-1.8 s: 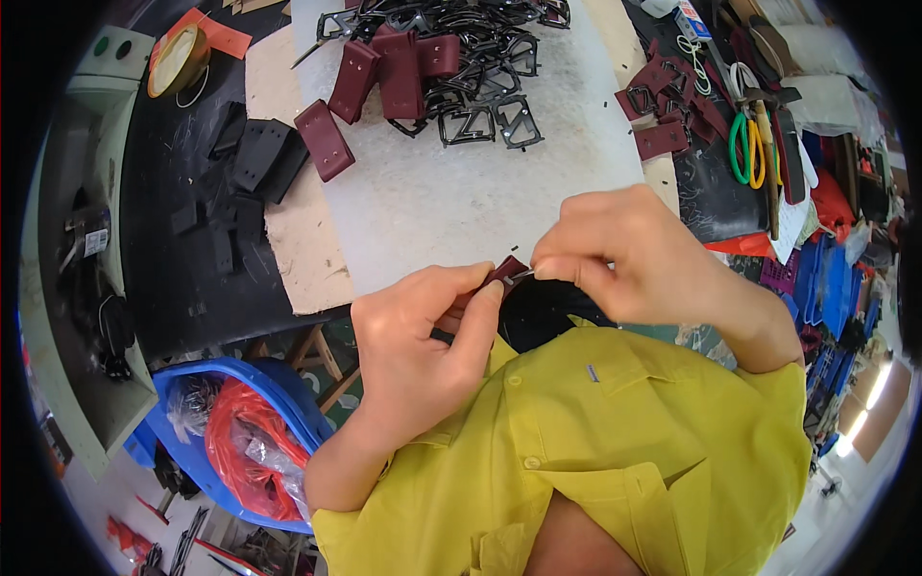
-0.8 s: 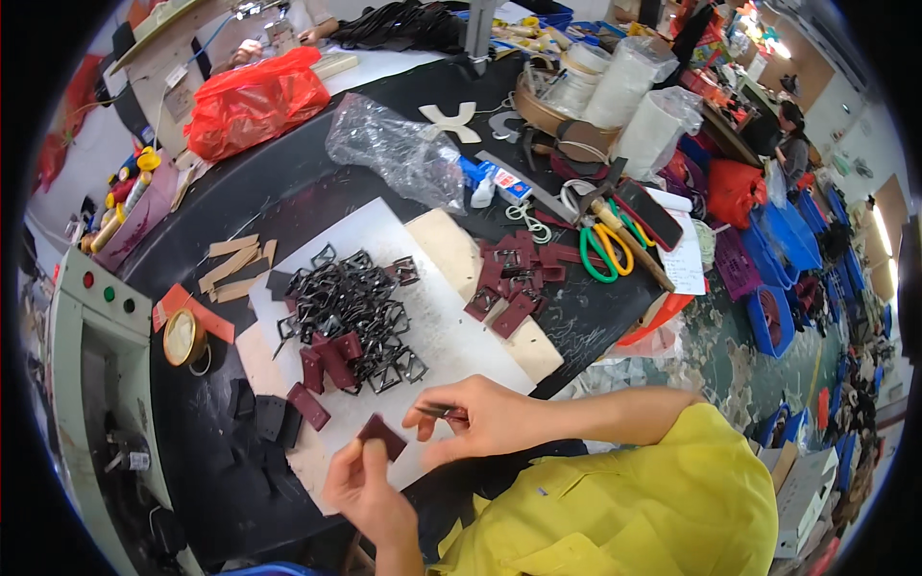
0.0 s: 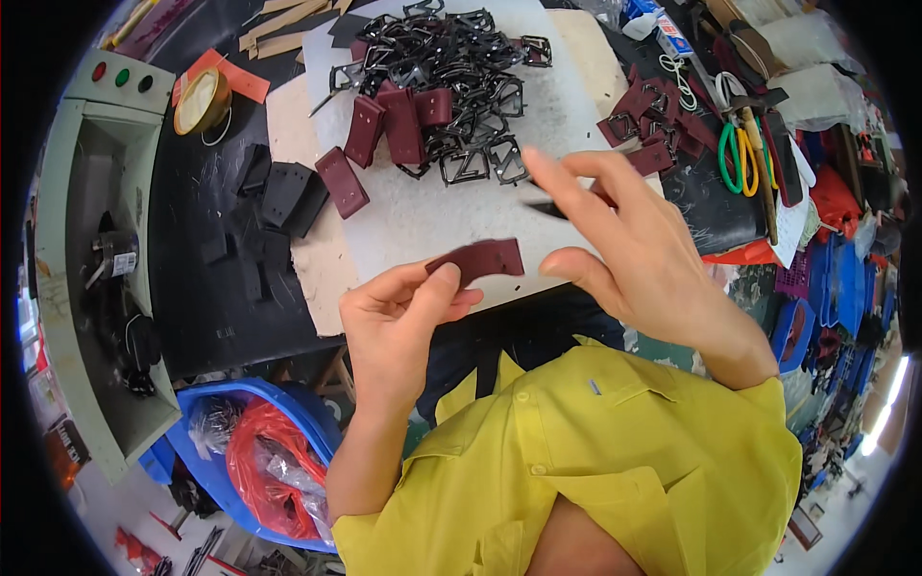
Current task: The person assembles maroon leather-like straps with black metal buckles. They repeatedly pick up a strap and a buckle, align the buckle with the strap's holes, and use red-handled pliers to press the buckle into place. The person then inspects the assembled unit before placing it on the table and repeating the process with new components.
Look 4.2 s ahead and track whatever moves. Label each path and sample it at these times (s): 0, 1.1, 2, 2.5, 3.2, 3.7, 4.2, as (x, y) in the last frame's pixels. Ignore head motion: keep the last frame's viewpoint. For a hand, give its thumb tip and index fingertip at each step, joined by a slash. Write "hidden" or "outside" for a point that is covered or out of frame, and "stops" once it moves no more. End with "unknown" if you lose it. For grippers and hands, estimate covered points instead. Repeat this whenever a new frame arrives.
red-handled thread snips: (565, 210) (553, 270) (584, 225) (682, 113) (577, 213) (562, 303) (562, 272)
maroon strap with attached buckle: (477, 262) (502, 240) (506, 269) (625, 125) (633, 127) stops
black metal buckle: (507, 158) (507, 158) (507, 158) (506, 158) (502, 232) (494, 260) (503, 267)
left hand: (449, 272)/(458, 266) (467, 270)/(470, 239) (480, 267)/(487, 259) (520, 189)/(502, 171) (494, 234)/(484, 211) (481, 250)/(473, 236) (505, 266)/(501, 232)
right hand: (549, 263)/(531, 202) (547, 277)/(535, 254) (541, 241)/(538, 266) (650, 108)/(659, 107) (528, 221)/(522, 215) (528, 276)/(532, 245) (536, 244)/(530, 228)

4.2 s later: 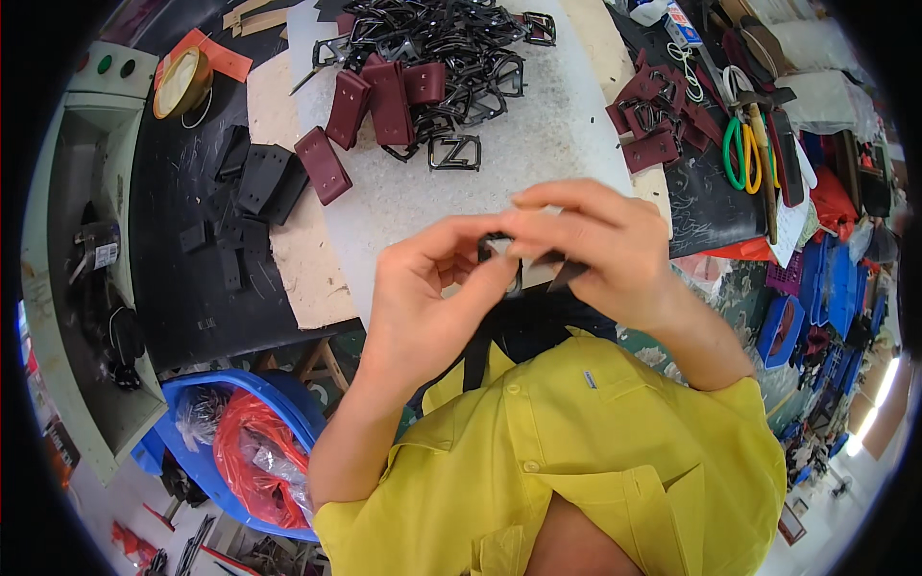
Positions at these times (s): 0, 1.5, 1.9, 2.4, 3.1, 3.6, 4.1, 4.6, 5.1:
red-handled thread snips: (563, 268) (575, 278) (591, 226) (521, 277) (579, 258) (560, 296) (558, 285) (555, 232) (557, 233)
black metal buckle: (498, 259) (495, 219) (502, 207) (419, 270) (497, 267) (506, 286) (502, 280) (498, 273) (497, 244)
maroon leather strap: (323, 164) (326, 171) (396, 209) (424, 218) (493, 246) (489, 270) (500, 279) (499, 259) (494, 226)
left hand: (501, 259)/(497, 221) (306, 166)/(305, 128) (374, 195)/(365, 174) (374, 232)/(387, 204) (482, 292)/(463, 244) (471, 275)/(479, 250) (485, 306)/(472, 265) (478, 288)/(449, 232) (436, 236)/(437, 214)
right hand: (536, 236)/(530, 219) (522, 240)/(514, 215) (522, 226)/(513, 197) (465, 276)/(436, 260) (509, 285)/(514, 250) (511, 296)/(527, 266) (512, 290)/(523, 254) (508, 284)/(521, 269) (507, 270)/(513, 253)

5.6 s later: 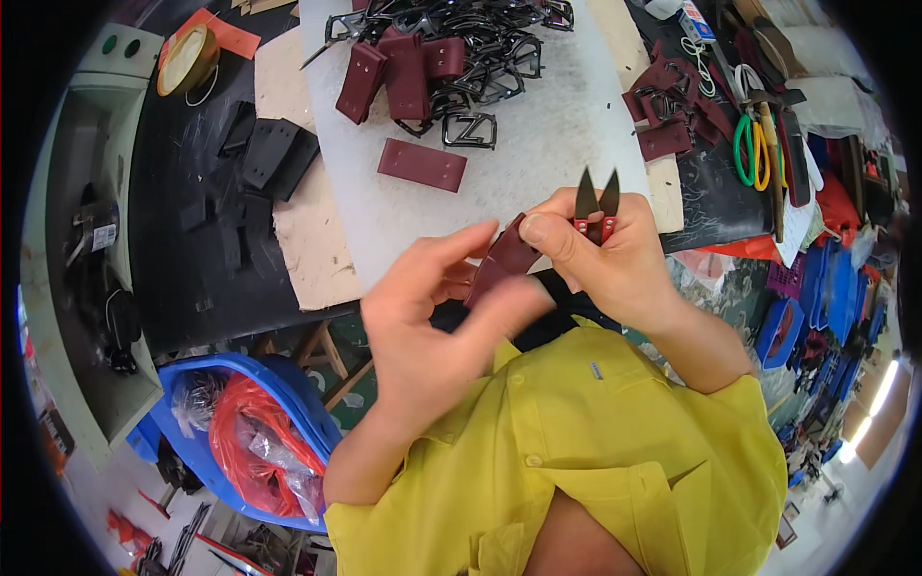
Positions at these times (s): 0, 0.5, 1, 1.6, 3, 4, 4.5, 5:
red-handled thread snips: (596, 213) (605, 248) (583, 270) (583, 230) (585, 270) (631, 198) (607, 219) (588, 273)
maroon leather strap: (503, 261) (521, 263) (522, 294) (484, 283) (500, 243) (539, 202) (522, 205) (523, 200)
left hand: (528, 292)/(493, 231) (539, 282)/(513, 233) (520, 273)/(511, 270) (483, 260)/(476, 261) (487, 248)/(473, 246) (445, 277)/(431, 257) (464, 271)/(451, 249) (495, 273)/(489, 259)
right hand: (528, 235)/(527, 234) (546, 234)/(541, 223) (534, 244)/(536, 251) (553, 270)/(538, 227) (545, 280)/(539, 257) (576, 202)/(568, 189) (559, 214)/(552, 189) (543, 264)/(537, 261)

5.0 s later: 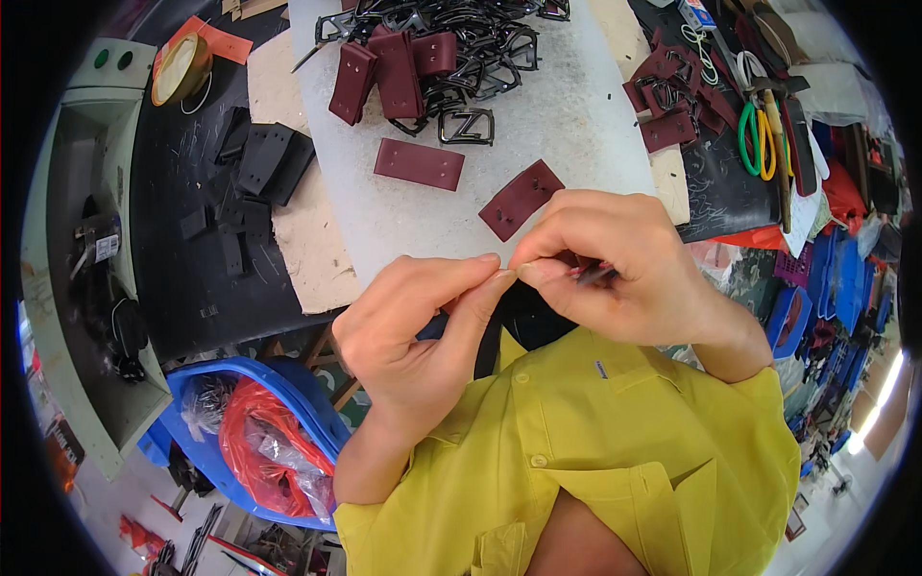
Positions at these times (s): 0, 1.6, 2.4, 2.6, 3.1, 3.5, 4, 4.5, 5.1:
red-handled thread snips: (591, 272) (593, 206) (576, 256) (566, 260) (550, 255) (618, 204) (596, 205) (712, 88) (578, 131)
black metal buckle: hidden hidden hidden hidden (533, 230) (515, 234) (518, 251) (654, 101) (664, 106)
maroon leather strap: (521, 199) (496, 257) (487, 231) (498, 233) (539, 236) (527, 236) (523, 244) (655, 98) (663, 105)
black metal buckle: (465, 125) (465, 125) (465, 125) (465, 125) (465, 125) (465, 125) (465, 125) (479, 116) (488, 121)
left hand: (494, 275)/(487, 261) (487, 248)/(488, 229) (464, 226)/(465, 199) (468, 234)/(475, 199) (501, 249)/(499, 206) (479, 258)/(494, 227) (475, 236)/(489, 240) (455, 148)/(474, 116) (477, 132)/(466, 101)
right hand: (544, 264)/(537, 262) (574, 238)/(572, 192) (561, 265)/(552, 229) (553, 273)/(541, 246) (568, 264)/(565, 247) (572, 241)/(556, 240) (547, 233)/(532, 233) (676, 82)/(676, 74) (518, 136)/(513, 109)

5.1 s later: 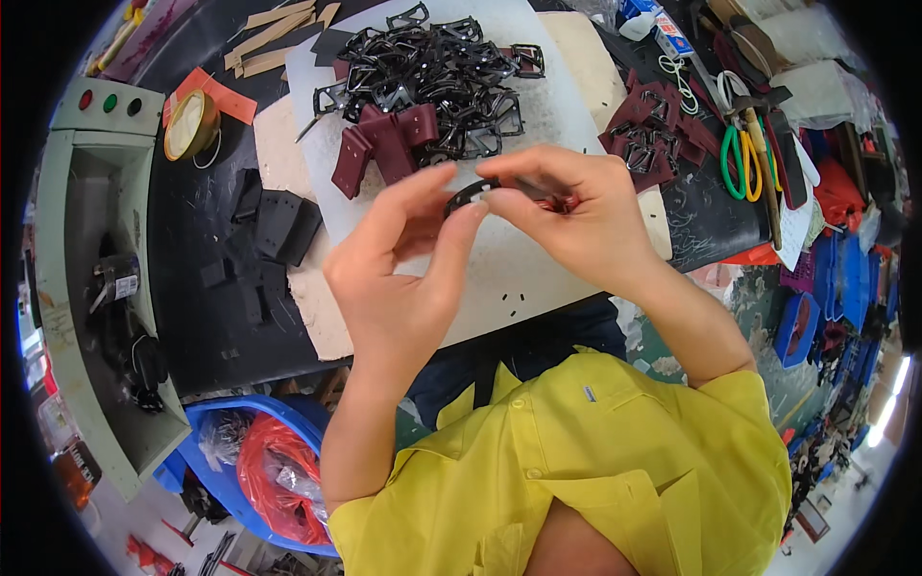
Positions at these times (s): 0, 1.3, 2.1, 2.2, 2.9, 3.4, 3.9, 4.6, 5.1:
red-handled thread snips: (550, 197) (568, 248) (538, 298) (589, 291) (586, 284) (577, 314) (576, 322) (569, 287) (572, 374)
maroon leather strap: (413, 229) (413, 229) (413, 229) (413, 229) (500, 286) (511, 278) (509, 307) (510, 286) (519, 309)
black metal buckle: (470, 196) (481, 279) (481, 277) (518, 242) (503, 319) (510, 317) (515, 321) (507, 304) hidden
left hand: (460, 209)/(448, 181) (474, 285)/(451, 267) (468, 289)/(451, 263) (427, 256)/(401, 234) (455, 323)/(453, 286) (491, 328)/(472, 278) (491, 331)/(495, 306) (501, 337)/(492, 308) (476, 319)/(482, 294)
right hand: (497, 207)/(492, 181) (515, 281)/(519, 265) (531, 299)/(510, 277) (535, 273)/(526, 249) (520, 318)/(509, 302) (522, 329)/(518, 301) (520, 331)/(534, 304) (516, 338)/(538, 311) (544, 337)/(529, 317)

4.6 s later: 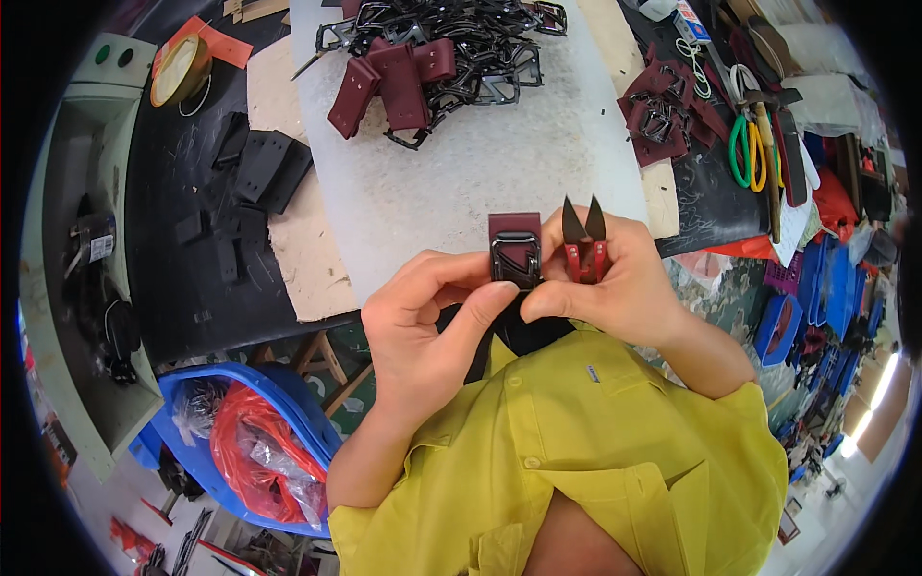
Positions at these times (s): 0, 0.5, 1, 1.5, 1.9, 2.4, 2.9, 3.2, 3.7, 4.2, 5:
red-handled thread snips: (585, 245) (585, 340) (588, 258) (571, 270) (582, 252) (546, 289) (600, 224) (568, 205) (570, 240) (587, 225) (567, 244)
maroon leather strap: (514, 245) (522, 271) (514, 302) (493, 307) (499, 268) (493, 271) (471, 231) (489, 226) (468, 237) (480, 225) (506, 224)
black metal buckle: (516, 259) hidden hidden hidden hidden hidden hidden (487, 211) (485, 209) (484, 206) (515, 205)
left hand: (506, 297)/(497, 264) (480, 274)/(486, 249) (509, 291)/(511, 271) (487, 294)/(489, 278) (482, 282)/(484, 267) (482, 266)/(479, 242) (468, 238)/(458, 219) (469, 251)/(458, 218) (443, 248)/(446, 226) (452, 253)/(442, 217) (468, 248)/(450, 210)
right hand: (526, 297)/(549, 270) (553, 299)/(542, 274) (520, 266)/(530, 251) (566, 283)/(553, 262) (567, 285)/(551, 253) (544, 307)/(539, 288) (537, 266)/(529, 228) (516, 236)/(501, 206) (560, 256)/(539, 215) (562, 237)/(551, 219) (552, 251)/(538, 225)

